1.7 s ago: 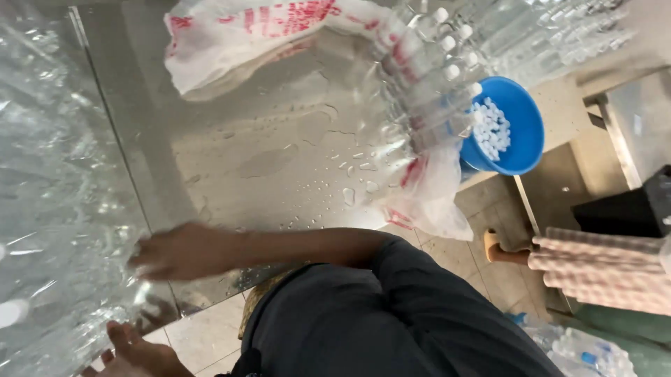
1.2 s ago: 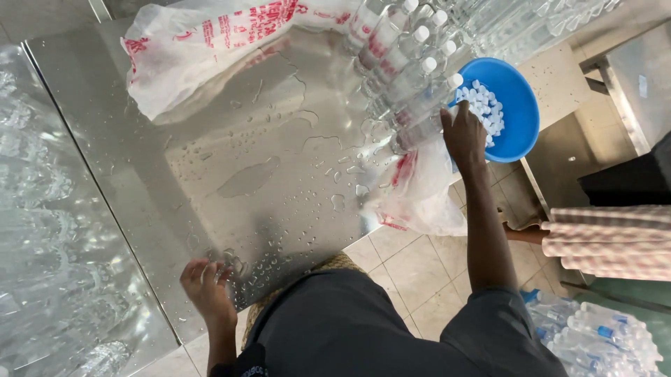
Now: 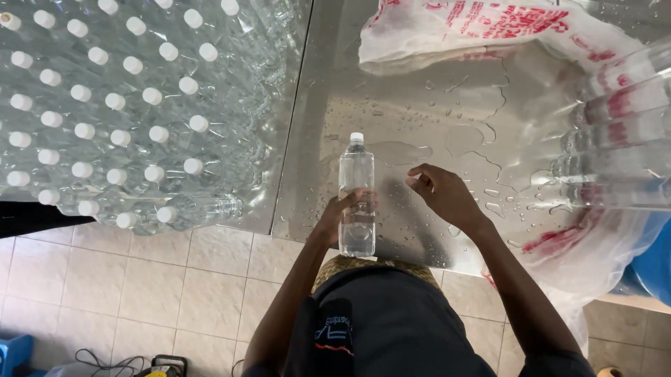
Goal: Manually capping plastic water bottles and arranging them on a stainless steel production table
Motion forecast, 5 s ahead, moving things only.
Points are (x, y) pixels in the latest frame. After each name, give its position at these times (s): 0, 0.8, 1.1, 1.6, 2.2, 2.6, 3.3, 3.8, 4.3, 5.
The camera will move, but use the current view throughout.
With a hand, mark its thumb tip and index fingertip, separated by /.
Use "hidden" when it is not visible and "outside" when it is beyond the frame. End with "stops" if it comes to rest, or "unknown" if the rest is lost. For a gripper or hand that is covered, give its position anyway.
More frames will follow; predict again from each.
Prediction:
clear water bottle with white cap: (358, 199) (364, 224) (356, 243) (354, 206) (247, 132) hidden hidden hidden hidden hidden
clear water bottle with white cap: hidden hidden hidden hidden hidden hidden (530, 145) (391, 195) (377, 200) (371, 212)
left hand: (361, 190)/(371, 191) (360, 238)/(384, 210) (359, 245)/(386, 233) (370, 219)/(361, 183) (285, 154)/(296, 152) (279, 153)/(275, 143) (432, 200)/(425, 159) (401, 194)/(398, 183) (384, 197)/(384, 187) (361, 227)/(390, 199)
right hand: (413, 179)/(409, 174) (408, 173)/(414, 175) (419, 229)/(415, 194) (405, 169)/(421, 183) (225, 116)/(232, 97) (558, 80)/(576, 68) (544, 148)/(565, 139) (454, 144)/(452, 129) (423, 171)/(417, 163) (404, 164)/(398, 151)

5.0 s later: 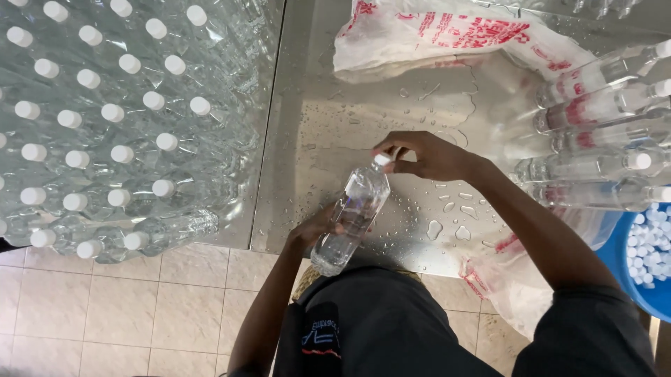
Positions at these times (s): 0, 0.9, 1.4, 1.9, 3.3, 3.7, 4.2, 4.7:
clear water bottle with white cap: (352, 217) (356, 205) (302, 67) hidden hidden hidden hidden hidden
clear water bottle with white cap: hidden hidden hidden hidden (410, 193) (356, 196) stops
left hand: (343, 233)/(371, 202) (365, 213)/(367, 187) (324, 113)/(282, 82) (332, 154)/(311, 127) (404, 222)/(405, 175) (367, 198)/(362, 193) (369, 201)/(363, 194) (369, 203)/(367, 194)
right hand: (384, 169)/(378, 156) (406, 147)/(419, 169) (289, 35)/(303, 32) unknown

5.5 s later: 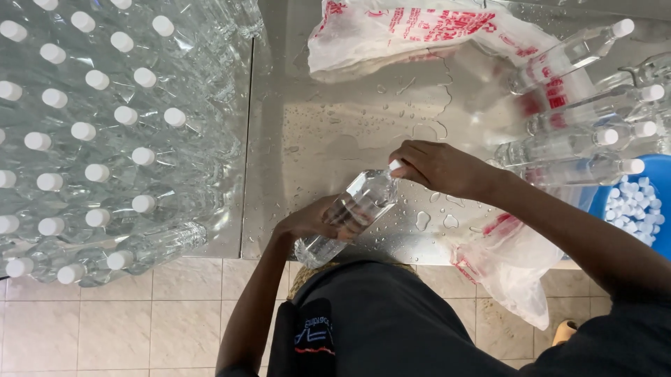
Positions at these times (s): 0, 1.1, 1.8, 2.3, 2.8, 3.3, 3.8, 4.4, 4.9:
clear water bottle with white cap: (348, 216) (349, 182) (248, 63) hidden hidden hidden hidden hidden hidden
clear water bottle with white cap: (556, 147) (556, 147) (556, 147) (556, 147) (550, 154) (410, 192) (334, 198) (342, 200) (343, 221)
left hand: (339, 237)/(357, 212) (346, 172)/(359, 171) (282, 137)/(238, 115) (304, 164)/(275, 136) (369, 184)/(358, 154) (406, 222)/(411, 163) (343, 192)/(340, 190) (349, 200)/(349, 190) (338, 234)/(363, 213)
right hand: (393, 173)/(400, 165) (395, 210)/(415, 213) (227, 43)/(241, 32) (298, 58)/(296, 36) (567, 135)/(585, 139) (454, 163)/(458, 152) (403, 175)/(399, 168) (391, 171)/(384, 165) (390, 182)/(376, 168)

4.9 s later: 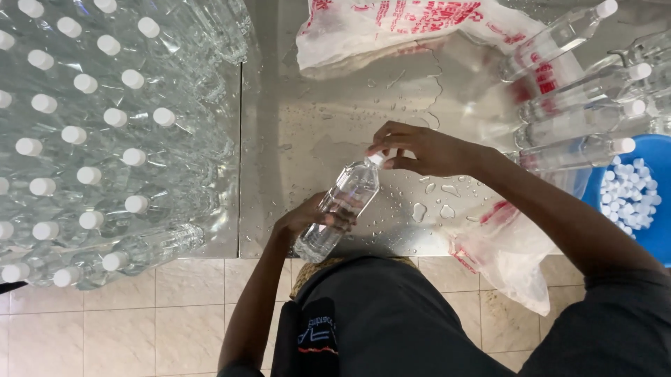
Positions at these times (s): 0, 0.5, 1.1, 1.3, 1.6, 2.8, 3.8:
clear water bottle with white cap: (340, 207) (339, 232) (324, 173) (290, 131) (219, 69) hidden hidden
clear water bottle with white cap: (571, 155) (571, 155) (571, 155) (571, 155) (571, 155) (519, 182) (389, 208)
left hand: (335, 220)/(360, 200) (332, 231)/(363, 226) (345, 187)/(327, 150) (314, 158)/(279, 128) (285, 197)/(256, 174) (455, 228)/(445, 197) (406, 209)/(401, 207)
right hand: (384, 165)/(370, 152) (395, 210)/(397, 181) (364, 125)/(365, 133) (295, 109)/(300, 102) (204, 46)/(216, 42) (555, 175)/(574, 170) (444, 174)/(440, 166)

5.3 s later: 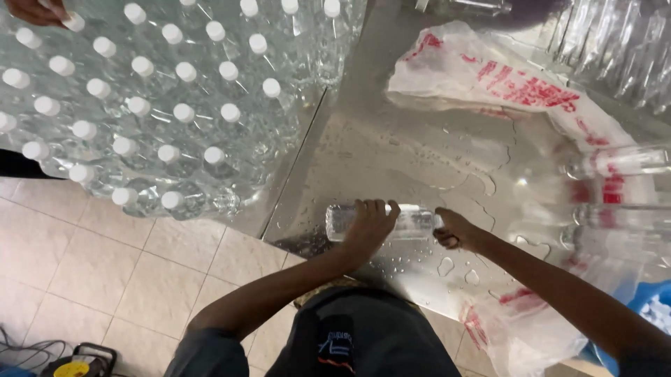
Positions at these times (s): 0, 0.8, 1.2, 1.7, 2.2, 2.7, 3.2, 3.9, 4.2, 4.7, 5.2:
clear water bottle with white cap: (383, 222) (308, 102) hidden hidden hidden hidden hidden hidden hidden hidden hidden
clear water bottle with white cap: (621, 162) (621, 162) (621, 162) (571, 165) (433, 219) (385, 219) (397, 232) (384, 266) (366, 215) (270, 166) hidden
left hand: (375, 223)/(391, 198) (336, 180)/(300, 158) (351, 206)/(333, 180) (429, 214)/(418, 188) (446, 234)/(449, 220) (401, 225)/(401, 223) (406, 253)/(405, 227) (363, 260)/(387, 253) (366, 239)/(360, 204) (285, 179)/(287, 174) (350, 188)/(342, 182)
right hand: (433, 207)/(441, 220) (287, 80)/(298, 58) (572, 114)/(580, 94) (606, 148)/(624, 148) (514, 171)/(514, 160) (468, 195)/(464, 187) (450, 187)/(436, 170) (450, 268)/(458, 257) (412, 197)/(413, 213) (258, 161)/(265, 131) (662, 224)/outside

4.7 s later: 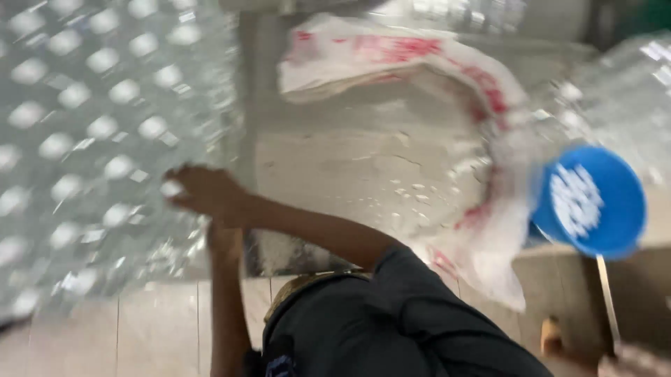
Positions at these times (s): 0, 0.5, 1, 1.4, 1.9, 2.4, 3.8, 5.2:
clear water bottle with white cap: (525, 129) (525, 129) (505, 147) (408, 191) (400, 205) (381, 213) (324, 330) (295, 234)
left hand: (216, 213)/(219, 208) (278, 192)/(272, 192) (477, 193)/(457, 151) (430, 194)/(412, 181) (416, 203)/(401, 192) (398, 235)/(386, 196) (292, 334)/(352, 323) (312, 247)/(296, 209)
right hand: (168, 200)/(166, 172) (527, 109)/(553, 96) (512, 144)/(527, 141) (474, 129)/(467, 123) (425, 152)/(415, 140) (413, 167)/(404, 158) (392, 324)/(376, 330) (331, 188)/(342, 202)

